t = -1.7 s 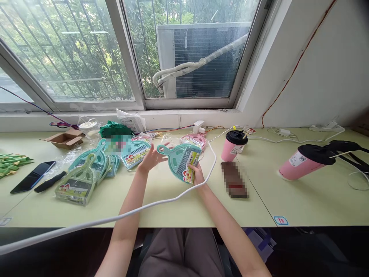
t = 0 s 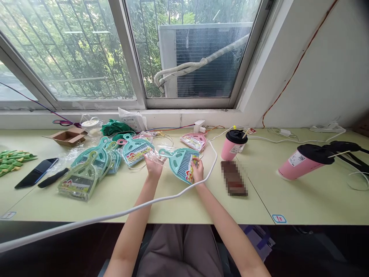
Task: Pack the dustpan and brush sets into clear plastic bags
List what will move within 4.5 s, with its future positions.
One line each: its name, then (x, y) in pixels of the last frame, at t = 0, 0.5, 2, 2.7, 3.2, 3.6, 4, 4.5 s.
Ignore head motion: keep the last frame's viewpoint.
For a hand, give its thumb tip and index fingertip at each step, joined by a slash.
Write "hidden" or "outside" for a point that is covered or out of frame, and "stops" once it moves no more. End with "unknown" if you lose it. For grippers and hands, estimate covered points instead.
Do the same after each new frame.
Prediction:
teal dustpan and brush set in clear bag: (183, 164) (186, 162) (175, 174) (184, 168) (186, 165) (184, 163) (184, 159) (184, 159)
left hand: (144, 153)/(156, 147) (173, 153)/(183, 151) (178, 155)/(181, 153) (188, 153)/(185, 148) (185, 171)/(189, 166) (188, 167)/(189, 171) (191, 167)/(194, 161) unknown

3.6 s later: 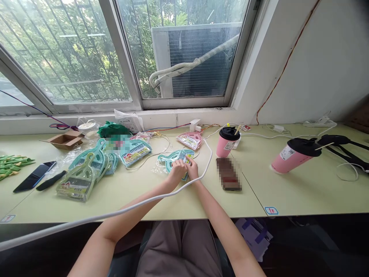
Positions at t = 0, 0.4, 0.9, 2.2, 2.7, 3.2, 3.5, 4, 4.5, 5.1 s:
teal dustpan and brush set in clear bag: (180, 161) (179, 157) (180, 157) (179, 157) (175, 163) (180, 158) (188, 157) (188, 157) (187, 152) (187, 152)
left hand: (183, 165)/(185, 168) (186, 164)/(189, 158) unknown
right hand: (186, 163)/(185, 155) (186, 160)/(187, 153) (187, 159)/(191, 151) (187, 158)/(193, 153) (180, 161)/(186, 153) (186, 158)/(197, 154) (193, 157)/(203, 160) (192, 156)/(194, 154) stops

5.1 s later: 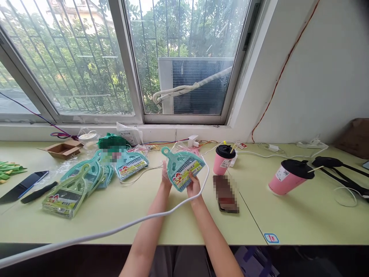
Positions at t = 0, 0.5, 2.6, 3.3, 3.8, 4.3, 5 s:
teal dustpan and brush set in clear bag: (184, 168) (185, 168) (166, 179) (171, 189) (171, 188) (173, 185) (175, 183)
right hand: (190, 171)/(189, 169) (191, 171)/(191, 169) (173, 189)/(171, 182) (185, 200)/(182, 201) (184, 197)/(182, 197) (182, 198)/(181, 192) (188, 192)/(188, 189)

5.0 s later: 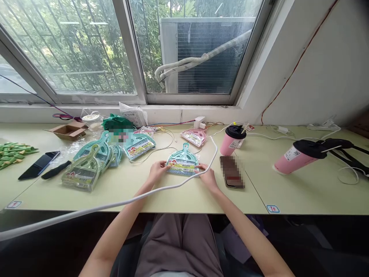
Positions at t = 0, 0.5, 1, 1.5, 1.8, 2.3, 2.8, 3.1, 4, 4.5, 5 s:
teal dustpan and brush set in clear bag: (183, 162) (182, 162) (180, 159) (182, 162) (184, 162) (184, 165) (182, 159) (182, 159) (170, 143) (195, 133) (195, 136)
left hand: (170, 165)/(169, 164) (172, 165)/(167, 164) (170, 162)/(169, 161) (175, 169)/(172, 161) (176, 170)/(173, 161) (168, 155)/(170, 155) (164, 153)/(167, 153) (173, 159)/(172, 150) (162, 146)/(160, 146) (190, 128)/(187, 128) (156, 139)/(155, 135)
right hand: (195, 170)/(195, 168) (195, 170)/(197, 159) (197, 165)/(195, 163) (191, 170)/(194, 162) (195, 164)/(195, 156) (201, 158)/(198, 155) (204, 153)/(199, 149) (192, 160)/(191, 157) (194, 151)/(197, 146) (184, 160)/(178, 161) (184, 161)/(179, 164)

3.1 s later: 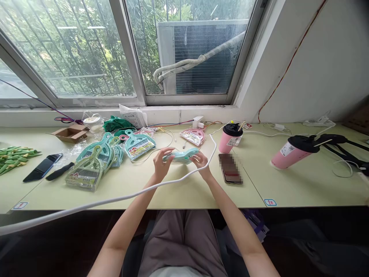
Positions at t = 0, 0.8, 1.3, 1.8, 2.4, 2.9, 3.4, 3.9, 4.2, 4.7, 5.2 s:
teal dustpan and brush set in clear bag: (182, 156) (170, 142) (194, 132) stops
teal dustpan and brush set in clear bag: (139, 145) (139, 145) (139, 145) (139, 145) (144, 145) (176, 155) (182, 163) (182, 163) (182, 161) (180, 157) (180, 160)
left hand: (173, 156)/(171, 148) (162, 145)/(160, 145) (189, 127)/(186, 127) (156, 139)/(155, 135) (137, 147)/(131, 146) (166, 154)/(164, 147) (179, 154)/(179, 154) (178, 153)/(178, 152) (177, 153)/(178, 151) stops
right hand: (191, 157)/(190, 155) (193, 149)/(195, 145) (184, 159)/(178, 160) (184, 159)/(179, 162) (187, 161)/(182, 162) (187, 158)/(182, 157) (183, 170)/(182, 167) (185, 167)/(185, 166) stops

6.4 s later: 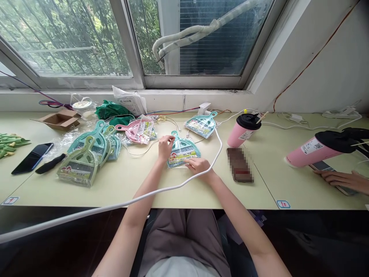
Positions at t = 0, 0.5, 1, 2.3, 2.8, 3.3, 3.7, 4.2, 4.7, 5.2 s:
teal dustpan and brush set in clear bag: (183, 152) (183, 152) (182, 151) (187, 150) (184, 151) (189, 143) (192, 143) (194, 146) (198, 145) (202, 146)
left hand: (174, 139)/(176, 139) (177, 146)/(180, 145) (175, 145)/(178, 144) (185, 145)/(186, 146) (174, 146)/(169, 146) (178, 139)/(174, 142) (178, 140)/(175, 142) (179, 139)/(182, 141) (181, 143)/(185, 145) (157, 136)/(159, 137)

